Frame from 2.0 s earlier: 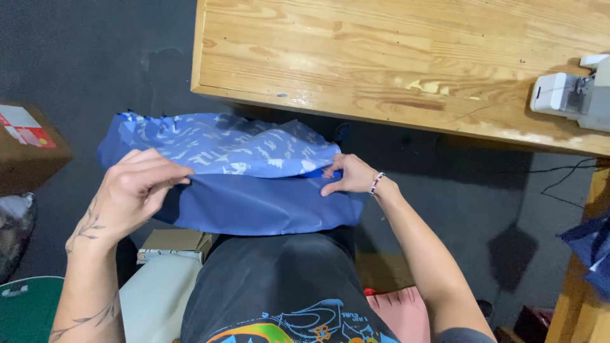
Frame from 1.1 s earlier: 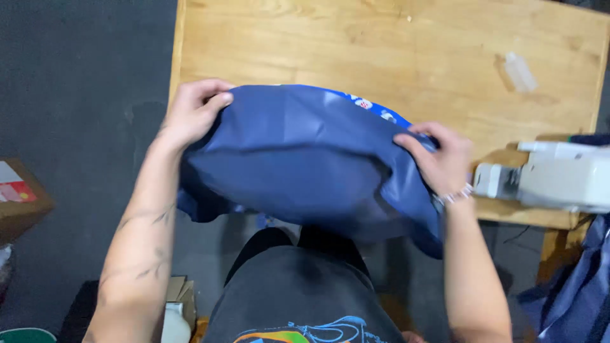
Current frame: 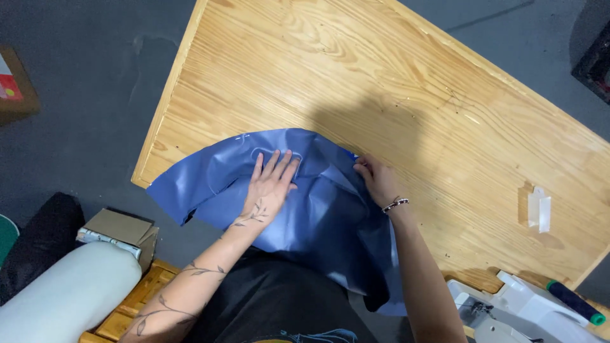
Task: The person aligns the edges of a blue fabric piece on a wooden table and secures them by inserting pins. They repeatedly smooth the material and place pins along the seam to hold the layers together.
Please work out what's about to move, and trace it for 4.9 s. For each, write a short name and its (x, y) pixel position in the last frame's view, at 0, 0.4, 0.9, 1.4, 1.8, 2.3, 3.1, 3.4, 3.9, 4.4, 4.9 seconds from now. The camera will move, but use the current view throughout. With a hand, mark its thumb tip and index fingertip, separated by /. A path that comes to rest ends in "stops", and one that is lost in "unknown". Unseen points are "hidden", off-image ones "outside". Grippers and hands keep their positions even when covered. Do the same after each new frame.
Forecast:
blue layered fabric piece with printed lining: (300, 205) (290, 205) (285, 206) (280, 206) (279, 205) (289, 206) (289, 207) (287, 206) (290, 206) (291, 207) (288, 201)
left hand: (295, 186)/(298, 158) (272, 170)/(277, 162) (263, 171)/(274, 143) (261, 199)/(256, 162) (248, 183)/(248, 140) (284, 202)/(279, 156) (294, 187)/(276, 142) (277, 207)/(259, 150) (291, 193)/(276, 144) stops
right hand: (354, 165)/(356, 162) (356, 165)/(364, 162) (333, 145)/(338, 145) (292, 141)/(304, 138) (287, 140)/(302, 138) (287, 136)/(299, 139) (291, 134)/(302, 139) (291, 134)/(302, 139) (290, 135)/(299, 139) (292, 136)/(299, 141) (403, 112)/(409, 104)

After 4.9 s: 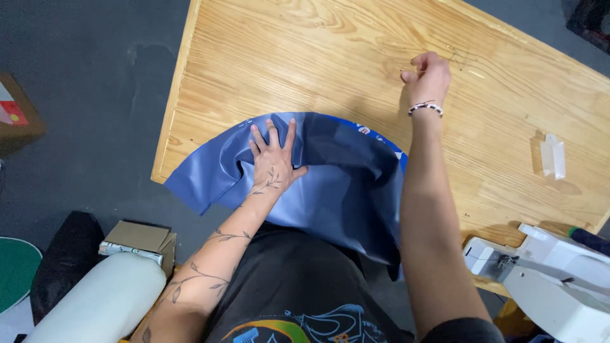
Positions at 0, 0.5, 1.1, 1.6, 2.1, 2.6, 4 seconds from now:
sewing pin: hidden (380, 77) (331, 102) (294, 121) (296, 118) (291, 117) hidden
left hand: (309, 171)/(292, 120) (305, 173)/(291, 120) (307, 173)/(293, 121) (305, 172)/(291, 122) (300, 174)/(281, 124) (300, 172)/(281, 122) (326, 150)/(338, 129)
right hand: (408, 76)/(414, 67) (381, 76)/(385, 71) (304, 105)/(308, 106) (299, 121)/(300, 116) (299, 120)/(300, 116) (294, 117)/(296, 118) (392, 86)/(388, 76)

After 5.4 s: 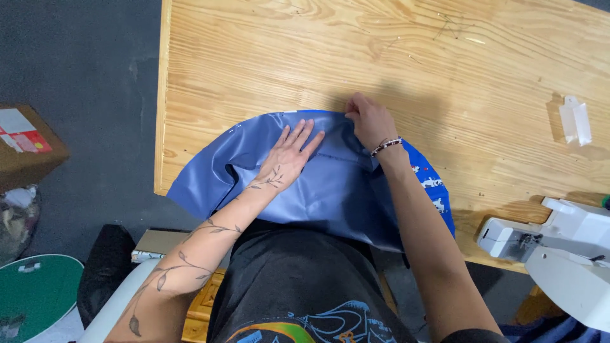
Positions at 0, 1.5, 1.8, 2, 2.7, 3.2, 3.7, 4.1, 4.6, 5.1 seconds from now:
blue layered fabric piece with printed lining: (311, 174) (311, 175) (314, 173) (314, 173) (313, 176) (319, 179) (322, 176) (332, 174) (334, 175) (327, 173)
sewing pin: hidden hidden hidden hidden hidden hidden (404, 68) (398, 118) (391, 121) (385, 124)
left hand: (300, 153)/(324, 133) (315, 166)/(328, 121) (313, 165)/(322, 119) (311, 165)/(318, 119) (315, 165)/(316, 121) (316, 161)/(318, 119) (353, 156)/(374, 136) (359, 157)/(369, 143) (353, 160)/(368, 131) (354, 156)/(367, 127)
right hand: (347, 113)/(351, 110) (335, 118)/(334, 115) (334, 120)/(335, 117) (335, 119)/(334, 116) (328, 116)/(329, 115) (346, 104)/(355, 98) (408, 67)/(409, 70) (400, 121)/(401, 117) (382, 120)/(382, 119) (385, 124)/(386, 122)

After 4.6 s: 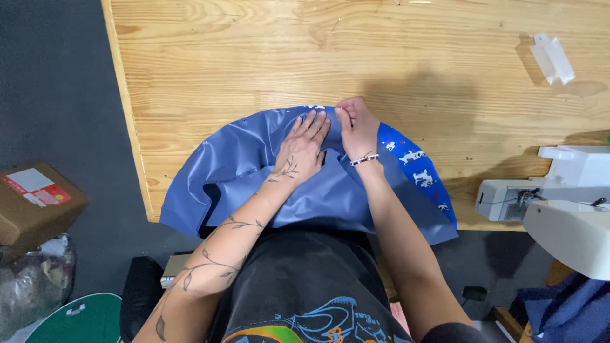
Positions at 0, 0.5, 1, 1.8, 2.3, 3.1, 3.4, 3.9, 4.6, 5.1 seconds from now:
blue layered fabric piece with printed lining: (305, 171) (299, 170) (297, 171) (295, 170) (296, 170) (292, 171) (293, 174) (313, 172) (328, 174) (326, 177)
sewing pin: (350, 105) (346, 109) (342, 113) (336, 110) (334, 111) (327, 114) hidden hidden hidden hidden
left hand: (321, 153)/(328, 121) (322, 149)/(327, 117) (322, 152)/(326, 116) (326, 162)/(324, 116) (320, 156)/(316, 114) (319, 158)/(319, 120) (317, 156)/(321, 119) (345, 156)/(362, 130) (348, 142)/(366, 140) (339, 141)/(360, 142)
right hand: (339, 106)/(340, 106) (346, 110)/(346, 108) (347, 113)/(352, 112) (340, 112)/(338, 111) (335, 111)/(337, 111) (329, 115)/(329, 111) (334, 115)/(348, 90) (385, 151)/(395, 146) (392, 151)/(399, 153) (399, 150)/(397, 152)

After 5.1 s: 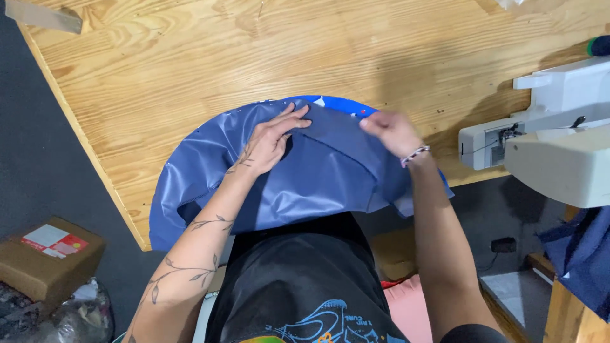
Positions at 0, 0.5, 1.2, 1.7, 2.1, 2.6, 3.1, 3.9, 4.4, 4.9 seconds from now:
blue layered fabric piece with printed lining: (291, 168) (286, 163) (284, 161) (286, 161) (285, 161) (282, 163) stops
sewing pin: hidden hidden hidden hidden hidden hidden (263, 14) (337, 105) (334, 100) (331, 101)
left hand: (290, 129)/(310, 124) (310, 136)/(310, 112) (298, 127)/(297, 113) (339, 141)/(323, 105) (330, 142)/(323, 100) (331, 156)/(324, 104) (330, 157)/(326, 101) (323, 157)/(324, 102) (321, 155)/(317, 103) (319, 154)/(317, 106)
right hand: (361, 122)/(361, 124) (357, 106)/(363, 105) (359, 110)/(364, 103) (356, 104)/(364, 101) (357, 104)/(364, 102) (335, 79)/(340, 75) (280, 23)/(273, 14) (342, 105)/(344, 101) (341, 101)/(341, 101) (335, 99)/(337, 101)

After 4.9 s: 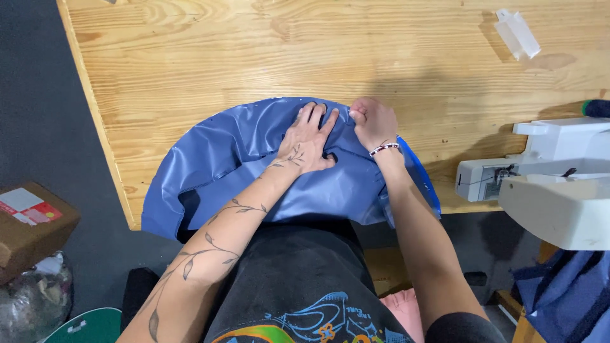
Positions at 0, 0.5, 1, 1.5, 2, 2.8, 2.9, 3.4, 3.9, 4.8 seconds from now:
blue layered fabric piece with printed lining: (288, 165) (288, 164) (295, 168) (307, 174) (302, 264) outside outside outside (207, 287) (248, 164)
left hand: (328, 160)/(334, 114) (328, 159)/(337, 114) (324, 164)/(316, 131) (357, 127)/(349, 117) (291, 248)/(289, 241) outside outside outside (62, 259)/(67, 257) (179, 101)/(186, 102)
right hand: (350, 111)/(351, 113) (344, 108)/(351, 107) (393, 130)/(403, 129) (412, 170)/(419, 167) (440, 223)/(434, 212) (312, 296)/(311, 295) (306, 318)/(304, 315) outside (340, 256)/(343, 259) (260, 93)/(271, 91)

